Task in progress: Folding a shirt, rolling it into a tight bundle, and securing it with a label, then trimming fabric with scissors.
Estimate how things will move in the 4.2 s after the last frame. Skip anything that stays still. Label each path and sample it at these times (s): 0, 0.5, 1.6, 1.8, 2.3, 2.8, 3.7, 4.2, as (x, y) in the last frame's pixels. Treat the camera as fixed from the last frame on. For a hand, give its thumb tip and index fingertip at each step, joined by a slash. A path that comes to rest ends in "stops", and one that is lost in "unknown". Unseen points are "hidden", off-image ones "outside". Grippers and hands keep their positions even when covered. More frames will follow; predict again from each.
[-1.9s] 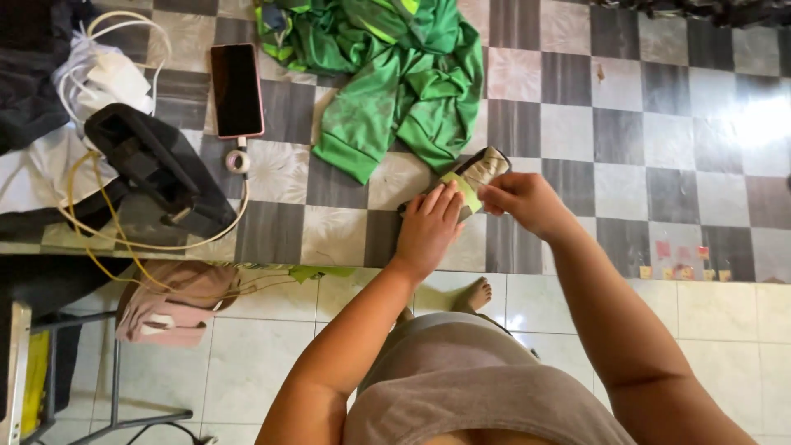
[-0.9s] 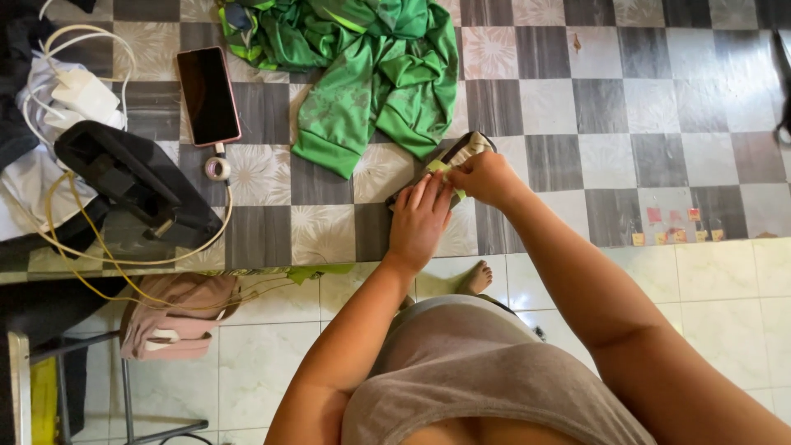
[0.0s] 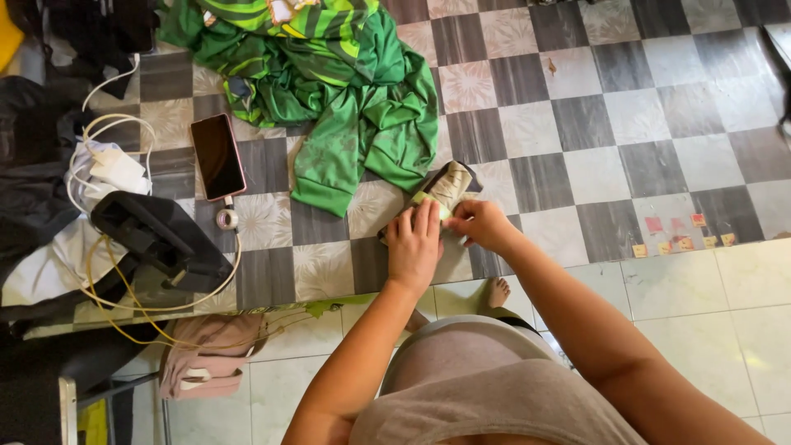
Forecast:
rolled olive-brown shirt bundle with light green band: (433, 201) (481, 166) outside outside stops
green patterned long-sleeve jersey: (309, 43) (309, 43) (309, 43) (309, 43) (347, 51) (377, 67) (481, 112) (528, 133)
left hand: (435, 240)/(435, 204) (484, 176)/(477, 168) (468, 120)/(437, 97) (439, 130)/(412, 98) (549, 174)/(547, 174) (505, 215)/(514, 192) (285, 238)/(285, 216) (227, 188)/(199, 172)
right hand: (448, 220)/(454, 222) (501, 212)/(503, 181) outside outside (497, 135)/(485, 111) (445, 109)/(466, 41) unknown

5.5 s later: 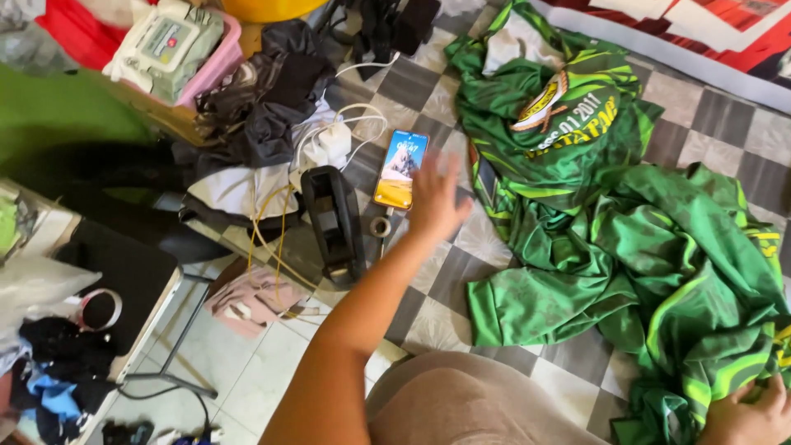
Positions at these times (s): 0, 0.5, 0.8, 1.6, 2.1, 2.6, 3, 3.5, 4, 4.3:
green patterned long-sleeve jersey: (692, 290) (694, 288) (700, 304) (753, 353) stops
small roll of clear tape: (381, 227) hidden hidden (545, 345) (542, 344) (544, 348) (537, 360) (541, 363) (542, 365) (550, 373)
left hand: (471, 197)/(457, 152) (384, 229)/(379, 199) (426, 250)/(426, 208) (553, 356)/(566, 340) (549, 346)/(561, 332) (567, 362)/(587, 349) (568, 379)/(572, 374) (571, 377)/(585, 375) (570, 375)/(580, 384) (588, 393)/(602, 391)
right hand: (757, 381)/(779, 373) (755, 379)/(773, 373) (750, 385)/(785, 371) (551, 360)/(560, 339) (568, 367)/(580, 343) (564, 363)/(578, 340) (569, 371)/(568, 345) (571, 380)/(574, 354) (571, 389)/(582, 365) (582, 393)/(593, 367)

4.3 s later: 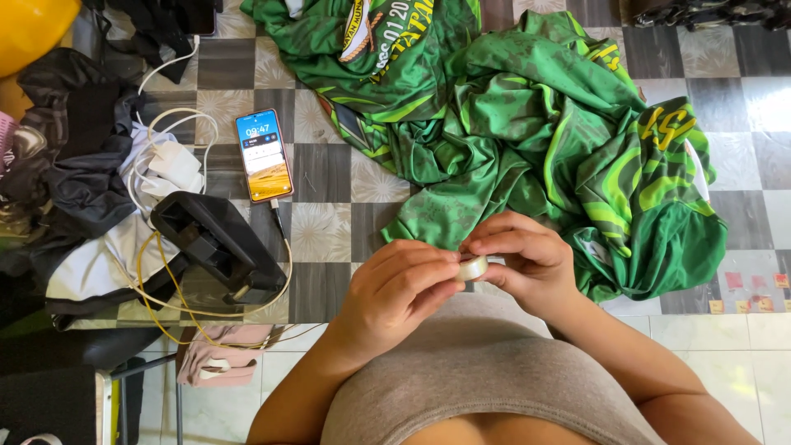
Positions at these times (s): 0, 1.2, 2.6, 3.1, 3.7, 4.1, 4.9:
small roll of clear tape: (471, 267) (468, 274) (454, 276) (464, 281) (467, 288) (469, 286) (479, 290)
left hand: (461, 275)/(466, 267) (468, 286)/(459, 289) (459, 284)/(444, 256) (468, 292)/(452, 257) (468, 297)/(460, 267) (468, 296)/(459, 268) (474, 300)/(471, 278)
right hand: (474, 275)/(473, 246) (476, 278)/(463, 250) (462, 291)/(456, 274) (464, 292)/(472, 278) (471, 301)/(483, 293) (471, 301)/(494, 296) (475, 305)/(487, 284)

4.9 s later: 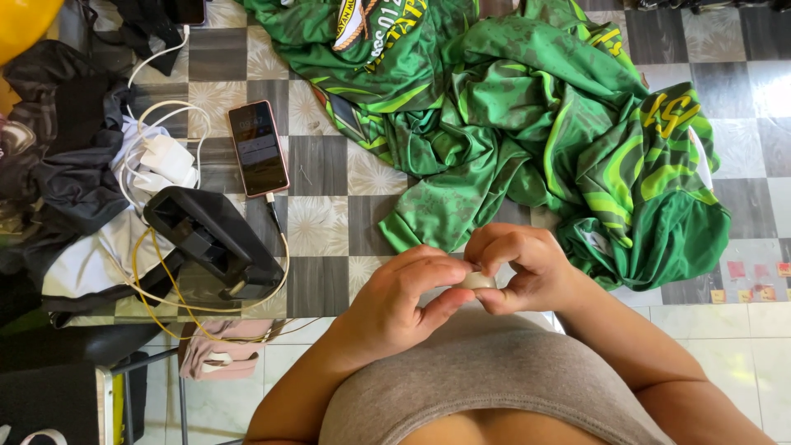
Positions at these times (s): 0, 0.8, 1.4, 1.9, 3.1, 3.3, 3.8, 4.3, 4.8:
small roll of clear tape: (476, 281) (474, 278) (474, 275) (473, 278) (477, 279) (476, 276) (468, 281) (495, 328) (488, 399)
left hand: (471, 291)/(468, 268) (469, 288)/(465, 265) (466, 285)/(464, 263) (469, 287)/(465, 265) (469, 289)/(470, 270) (467, 288)/(467, 270) (458, 279)/(453, 254) (508, 345)/(498, 324) (468, 392)/(477, 392)
right hand: (473, 296)/(485, 275) (468, 293)/(482, 278) (466, 291)/(492, 286) (469, 291)/(483, 284) (466, 291)/(482, 279) (465, 290)/(483, 278) (485, 329)/(497, 252) (483, 337)/(502, 325) (485, 413)/(502, 399)

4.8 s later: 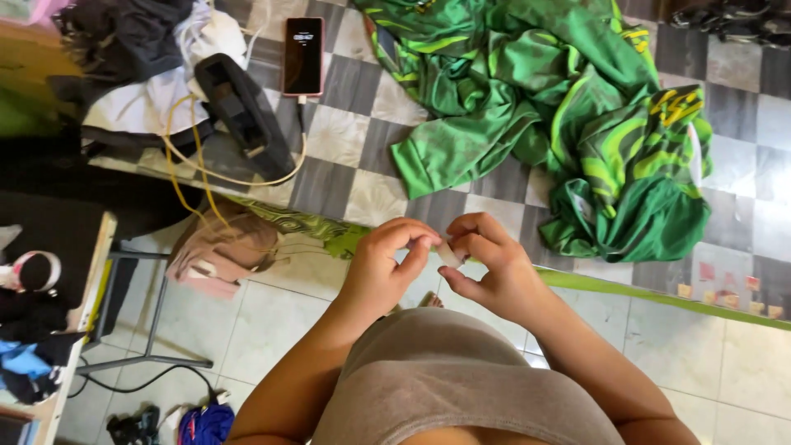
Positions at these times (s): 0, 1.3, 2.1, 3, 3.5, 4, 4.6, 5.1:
small roll of clear tape: (447, 253) (247, 231) (290, 191) (333, 208) hidden hidden hidden hidden
left hand: (432, 240)/(439, 242) (245, 224)/(249, 223) (230, 129)/(230, 128) (237, 147)/(236, 142) (360, 230)/(360, 224) (394, 230)/(392, 223) (382, 195)/(386, 195) (393, 259)/(414, 245)
right hand: (441, 269)/(459, 260) (229, 229)/(243, 237) (277, 184)/(279, 183) (335, 197)/(333, 197) (440, 303)/(438, 302) (466, 366)/(464, 363) (481, 382)/(479, 379) (501, 382)/(499, 378)

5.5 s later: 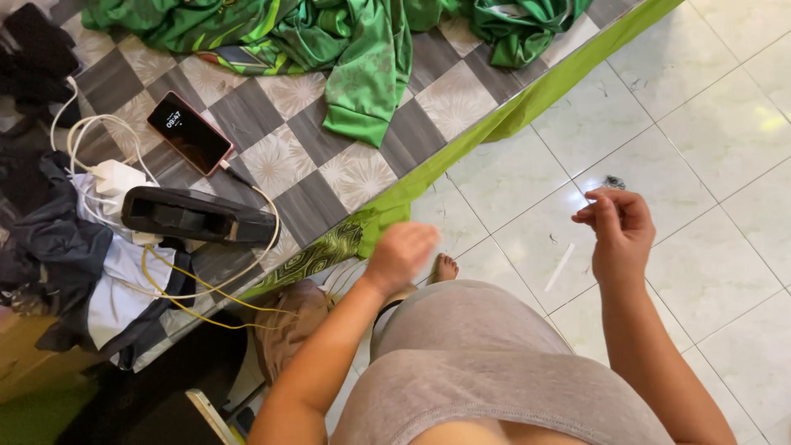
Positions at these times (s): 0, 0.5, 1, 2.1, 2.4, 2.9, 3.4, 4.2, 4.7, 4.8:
small roll of clear tape: hidden hidden hidden (286, 258) (243, 244) (257, 233) (314, 223) (406, 208) (423, 185) (423, 185)
left hand: (433, 244)/(440, 237) (370, 204)/(365, 209) (405, 241)/(402, 215) (242, 247)/(242, 243) (184, 233)/(183, 233) (186, 227)/(192, 228) (159, 223)/(163, 224) (367, 190)/(363, 188) (388, 170)/(381, 166) (388, 170)/(381, 166)
right hand: (603, 198)/(597, 200) (563, 181)/(560, 182) (459, 199)/(459, 201) (267, 270)/(271, 269) (223, 245)/(229, 247) (239, 230)/(242, 229) (264, 207)/(271, 207) (384, 207)/(399, 206) (399, 180)/(413, 183) (399, 179)/(413, 183)

